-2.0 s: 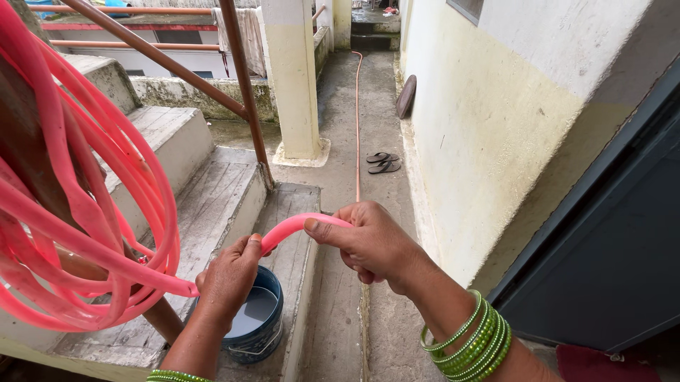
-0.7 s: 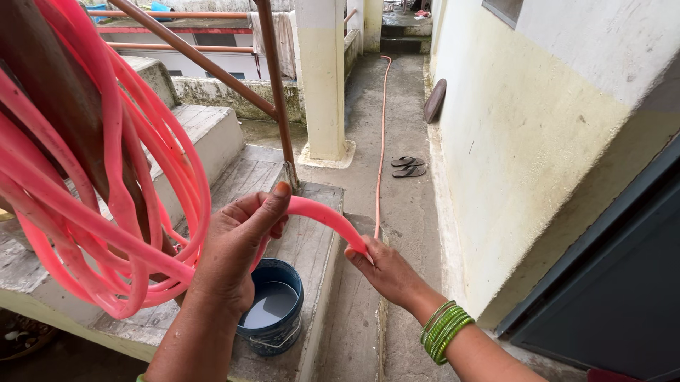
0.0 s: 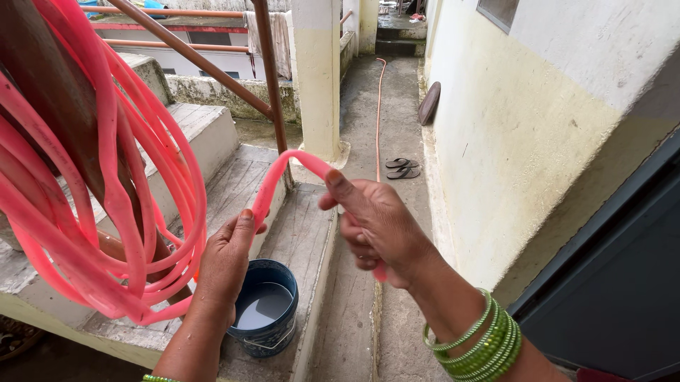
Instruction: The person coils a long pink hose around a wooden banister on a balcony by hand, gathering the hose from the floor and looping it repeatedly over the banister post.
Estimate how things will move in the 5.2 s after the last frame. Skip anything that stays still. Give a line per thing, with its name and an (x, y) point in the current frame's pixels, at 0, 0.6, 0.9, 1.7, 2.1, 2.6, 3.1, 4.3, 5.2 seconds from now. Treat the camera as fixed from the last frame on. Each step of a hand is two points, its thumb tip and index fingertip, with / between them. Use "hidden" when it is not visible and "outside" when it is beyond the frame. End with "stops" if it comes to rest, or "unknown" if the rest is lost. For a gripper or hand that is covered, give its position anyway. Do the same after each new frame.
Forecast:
long pink hose: (119, 207) (120, 208) (119, 209) (124, 205) (135, 204) (135, 199) (140, 199) (137, 188) (116, 165)
left hand: (246, 212)/(259, 214) (283, 216)/(277, 197) (306, 224)/(293, 251) (225, 189)/(247, 210) (244, 216)/(270, 219) (253, 195)/(275, 208) (288, 203)/(272, 207) (185, 173)/(206, 178) (189, 185)/(185, 168)
right hand: (342, 171)/(328, 209) (299, 235)/(312, 268) (303, 245)/(322, 251) (359, 201)/(358, 203) (286, 160)/(294, 169) (276, 192)/(288, 198) (281, 184)/(293, 187) (311, 118)/(300, 168) (300, 97)/(275, 111)

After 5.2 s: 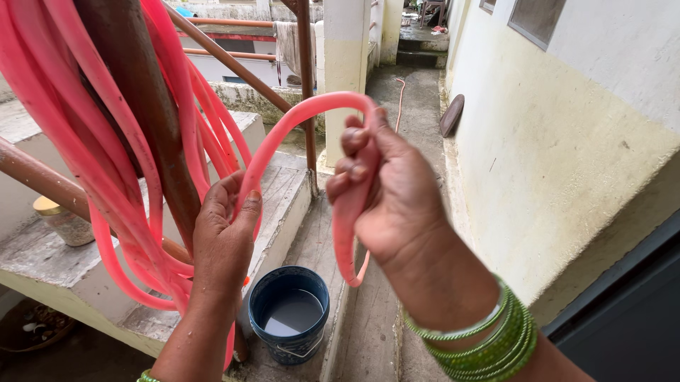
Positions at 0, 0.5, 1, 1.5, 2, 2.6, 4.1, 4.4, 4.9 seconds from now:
long pink hose: (198, 170) (209, 192) (228, 179) (215, 192) (106, 193) (181, 197) (197, 186) (201, 180) (150, 153)
left hand: (255, 191)/(247, 173) (316, 215)/(312, 231) (365, 178)/(347, 177) (317, 183)/(320, 206) (230, 135)/(233, 137) (166, 148)/(140, 120) (102, 17)/outside (109, 22)/outside outside
right hand: (380, 110)/(354, 124) (481, 69)/(459, 81) (529, 80)/(488, 104) (452, 71)/(416, 91) (327, 79)/(312, 100) (217, 100)/(222, 100) (270, 194)/(280, 191) (289, 187)/(297, 205) (283, 53)/(270, 94)

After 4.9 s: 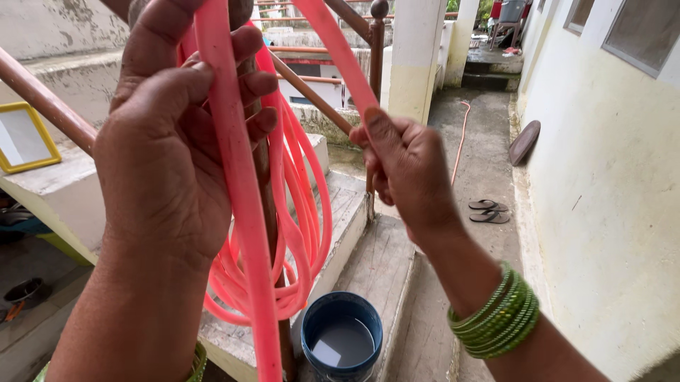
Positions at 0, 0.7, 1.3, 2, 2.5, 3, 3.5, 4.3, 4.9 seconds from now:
long pink hose: (250, 207) (296, 194) (297, 177) (276, 143) (263, 151) (243, 167) (240, 164) (231, 176) (205, 147)
left hand: (202, 77)/outside (305, 98)/(315, 97) outside/(340, 55) (244, 23)/(272, 42) (229, 23)/(274, 46) outside/(205, 49) outside/(178, 47) (178, 43)/(207, 104) (229, 141)/(262, 161)
right hand: (376, 113)/(354, 147) (378, 33)/(351, 69) (310, 141)/(312, 95) (288, 102)/(280, 92) (291, 137)/(279, 130) (326, 44)/outside (308, 33)/outside (272, 101)/(284, 60) (272, 157)/(276, 140)

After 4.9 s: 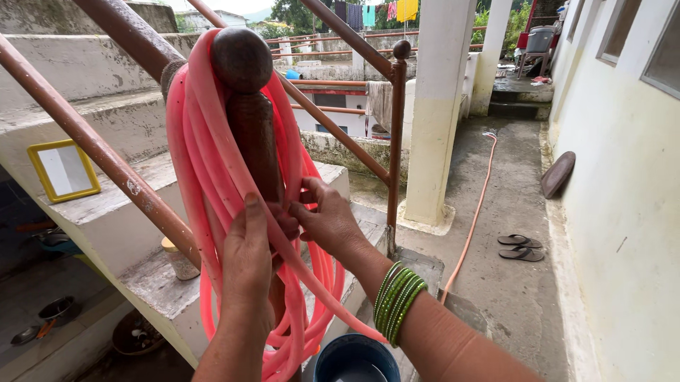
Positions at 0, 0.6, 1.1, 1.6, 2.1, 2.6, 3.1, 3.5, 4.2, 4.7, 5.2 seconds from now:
long pink hose: (223, 196) (231, 208) (250, 223) (280, 220) (267, 228) (270, 250) (325, 287) (337, 307) (337, 290) (363, 315) (364, 337)
left hand: (246, 195)/(279, 211) (248, 222)/(283, 245) (271, 226)/(301, 244) (341, 276)/(377, 303) (333, 282)/(379, 329) (388, 314)/(360, 296) outside outside outside (527, 358)/(498, 360) outside/(573, 369)
right hand: (289, 203)/(294, 185) (310, 278)/(301, 315) (354, 336)/(366, 351) (376, 339)/outside outside outside outside outside outside outside outside

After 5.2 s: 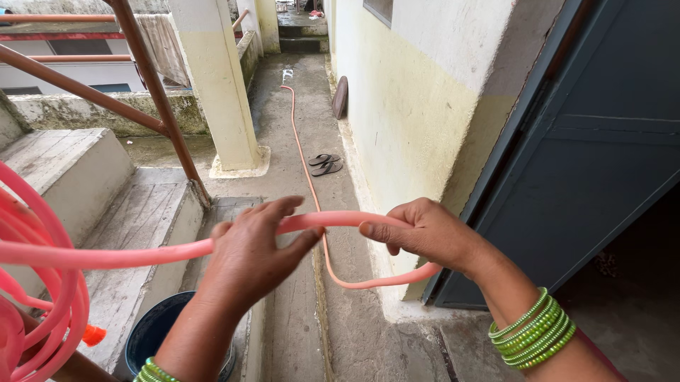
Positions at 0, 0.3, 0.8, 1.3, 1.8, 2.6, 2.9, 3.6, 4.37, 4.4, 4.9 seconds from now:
long pink hose: (69, 258) (73, 277) (64, 280) (60, 280) (64, 279) (72, 280) (68, 282) (62, 290) (65, 288) (64, 290) outside
left hand: (317, 226)/(297, 208) (343, 235)/(327, 228) (327, 199)/(326, 198) (262, 187)/(265, 196) (281, 233)/(292, 247) (315, 241)/(303, 236) (315, 221)/(313, 223) (252, 205)/(267, 211) (270, 233)/(249, 223) (268, 235)/(243, 225) (216, 215)/(277, 231)
right hand: (366, 232)/(389, 253) (360, 240)/(373, 253) (351, 277)/(353, 279) (400, 208)/(398, 227) (411, 133)/(418, 185) (335, 236)/(355, 243) (347, 247)/(353, 241) (375, 185)/(376, 211) (364, 149)/(340, 178) (358, 154)/(336, 181) (268, 142)/(260, 159)

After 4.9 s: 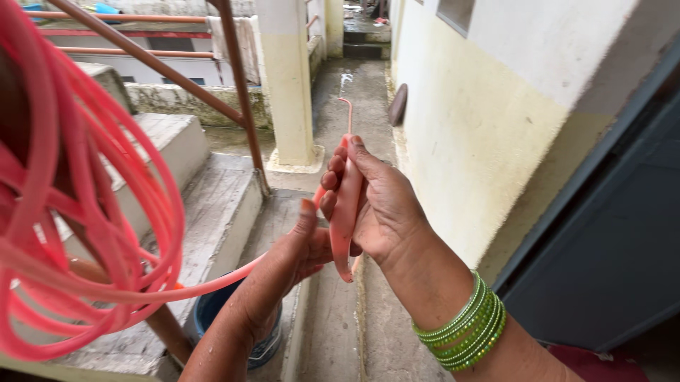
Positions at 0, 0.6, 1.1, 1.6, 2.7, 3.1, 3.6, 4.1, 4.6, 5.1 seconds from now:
long pink hose: (112, 218) (11, 198) outside outside outside outside outside outside (8, 145) (12, 156)
left hand: (302, 197)/(347, 220) (182, 183)/(205, 241) outside (130, 209)/(154, 216) outside outside outside outside outside (111, 199)/(140, 210)
right hand: (354, 137)/(344, 151) (246, 141)/(232, 167) outside outside outside outside outside (48, 1)/outside (92, 61)/(79, 20) (133, 126)/(125, 86)

